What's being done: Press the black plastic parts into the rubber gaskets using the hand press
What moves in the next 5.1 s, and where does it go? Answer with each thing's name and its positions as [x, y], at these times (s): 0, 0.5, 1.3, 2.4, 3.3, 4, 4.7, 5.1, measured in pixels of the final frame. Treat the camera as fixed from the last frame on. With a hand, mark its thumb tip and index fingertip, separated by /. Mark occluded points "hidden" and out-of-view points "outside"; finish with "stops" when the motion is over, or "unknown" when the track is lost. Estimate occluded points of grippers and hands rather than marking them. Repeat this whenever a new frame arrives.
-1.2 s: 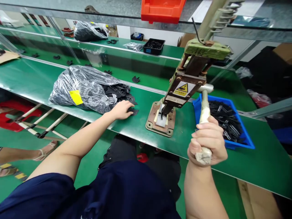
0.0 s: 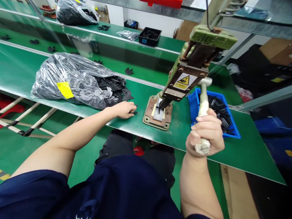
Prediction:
tape-wrapped press lever: [204, 108] [204, 108] [203, 108] hidden [286, 77] stops
curved black rubber gasket: [159, 107] [159, 107] [159, 107] [151, 115] [153, 132] [166, 137] [163, 139] [154, 119]
curved black rubber gasket: [135, 111] [150, 102] [155, 102] [147, 113] [149, 131] [153, 132] [153, 135] [148, 122]
left hand: [133, 115]/[131, 113] [151, 104]/[145, 105] [159, 107]/[153, 106] [150, 111]/[144, 115] [153, 133]/[148, 127] [155, 125]/[152, 124] [158, 130]/[154, 129] [152, 118]/[147, 118]
right hand: [192, 132]/[194, 135] [192, 132]/[194, 135] [194, 131]/[194, 135] [194, 110]/[200, 105] [155, 138]/[154, 135] [161, 139]/[161, 136] [154, 137]/[154, 137] [162, 137]/[164, 131]

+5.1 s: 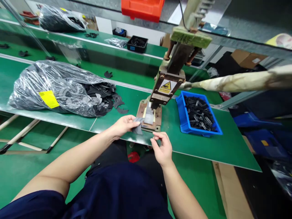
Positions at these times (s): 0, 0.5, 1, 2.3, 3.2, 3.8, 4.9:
tape-wrapped press lever: [242, 82] [242, 82] [242, 82] [242, 82] [242, 82] [237, 89] [186, 111]
curved black rubber gasket: [139, 123] [137, 72] [126, 76] stops
curved black rubber gasket: [138, 126] [137, 77] hidden hidden hidden hidden hidden
small black plastic part: hidden hidden [211, 121] [150, 132] [148, 123] [150, 111] hidden
left hand: [141, 122]/[137, 122] [138, 76]/[136, 77] [128, 111]/[127, 109] [148, 139]/[151, 129] [146, 127]/[147, 124] [148, 111]/[149, 112] [125, 113]/[126, 110]
right hand: [152, 139]/[154, 133] [173, 142]/[172, 139] [212, 122]/[207, 120] [154, 138]/[155, 134] [170, 129]/[171, 121] [279, 77]/[252, 76] [179, 136]/[177, 138]

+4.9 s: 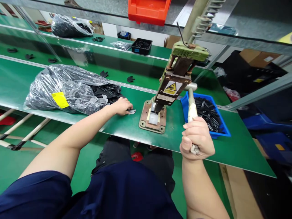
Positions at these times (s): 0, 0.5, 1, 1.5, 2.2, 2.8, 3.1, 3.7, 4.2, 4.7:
tape-wrapped press lever: [193, 112] [194, 113] [195, 113] [196, 112] [195, 111] [190, 111] [190, 111] [187, 111] [188, 110] [237, 76]
curved black rubber gasket: [131, 111] [134, 109] [146, 108] [152, 109] [154, 112] stops
curved black rubber gasket: hidden hidden hidden hidden hidden [130, 105] [141, 105] [149, 108] [150, 109] [148, 111]
left hand: [130, 114]/[131, 111] [137, 114]/[130, 112] [151, 109]/[145, 108] [157, 111]/[151, 111] [146, 111]/[145, 111] [130, 109]/[130, 107] [139, 108]/[141, 105] [151, 110]/[148, 110] stops
right hand: [185, 137]/[183, 139] [184, 138]/[184, 141] [184, 138]/[184, 141] [184, 139]/[183, 141] [184, 138]/[183, 141] [183, 137]/[183, 141] [184, 138]/[183, 140] [183, 138]/[183, 141] [185, 139]/[183, 139] [197, 111]/[198, 104]

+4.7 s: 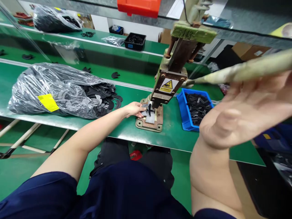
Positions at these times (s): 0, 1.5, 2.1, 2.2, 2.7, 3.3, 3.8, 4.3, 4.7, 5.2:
tape-wrapped press lever: [237, 72] [247, 81] stops
curved black rubber gasket: [150, 109] [161, 137] [157, 139] [156, 138] [139, 80] [136, 80] stops
curved black rubber gasket: [145, 109] [152, 132] [151, 135] [150, 134] [139, 82] hidden hidden hidden hidden hidden
small black plastic part: hidden hidden hidden hidden hidden hidden hidden [210, 104] [176, 129] [157, 139]
left hand: [149, 109]/[143, 110] [160, 136]/[151, 132] [157, 134]/[149, 130] [155, 135]/[150, 130] [139, 82]/[138, 85] [138, 108]/[135, 108] [138, 112]/[136, 112] [138, 111]/[135, 111] [149, 132]/[150, 127] [153, 142]/[156, 136]
right hand: [194, 109]/[195, 101] [158, 137]/[158, 133] [156, 139]/[156, 135] [156, 138]/[155, 133] [175, 137]/[173, 132] [197, 118]/[201, 111] [190, 106]/[189, 102] [210, 104]/[209, 102] [181, 132]/[180, 129] [161, 142]/[160, 138]

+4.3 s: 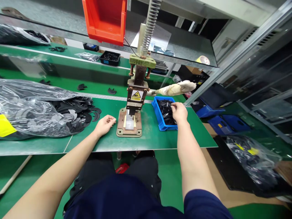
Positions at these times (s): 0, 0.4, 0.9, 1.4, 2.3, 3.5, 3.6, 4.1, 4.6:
tape-wrapped press lever: [174, 89] [174, 89] [174, 89] [165, 98] [149, 111] [152, 112] stops
small black plastic part: [172, 106] [149, 129] [134, 141] [126, 118] hidden hidden hidden hidden hidden
curved black rubber gasket: [97, 113] [97, 113] [97, 113] [97, 113] [114, 114] [122, 114] [124, 114] [126, 114] [128, 117]
left hand: [116, 119]/[114, 120] [127, 136]/[127, 131] [130, 144]/[132, 137] [123, 118]/[124, 118] [114, 115]/[115, 113] [125, 115]/[119, 115] [127, 115]/[122, 114] [130, 116]/[126, 115] [127, 117]/[126, 116]
right hand: [172, 106]/[172, 105] [153, 131]/[153, 128] [138, 143]/[137, 140] unknown

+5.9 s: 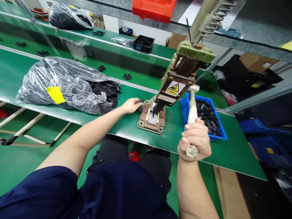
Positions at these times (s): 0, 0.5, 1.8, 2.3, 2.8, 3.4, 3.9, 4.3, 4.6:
tape-wrapped press lever: [193, 114] [193, 114] [255, 89] stops
curved black rubber gasket: [153, 112] [153, 112] [151, 113] [160, 133] [158, 134] [160, 131] [158, 130] [156, 132] [146, 128]
curved black rubber gasket: [140, 102] [149, 107] [146, 113] [151, 128] [152, 129] [156, 132] [155, 129] [153, 135] [145, 130]
left hand: [143, 105]/[140, 107] [152, 111]/[149, 111] [152, 112]/[145, 115] [158, 131]/[150, 132] [158, 130]/[151, 130] [158, 132]/[148, 134] [156, 131]/[148, 133] [158, 128]/[149, 128] [153, 127]/[148, 130]
right hand: [182, 137]/[184, 141] [182, 137]/[185, 141] [201, 113]/[220, 101] [154, 134]/[157, 132] [158, 137]/[159, 133] [155, 139]/[155, 137] [155, 137]/[154, 135] [157, 139]/[156, 135] [156, 138]/[157, 131]

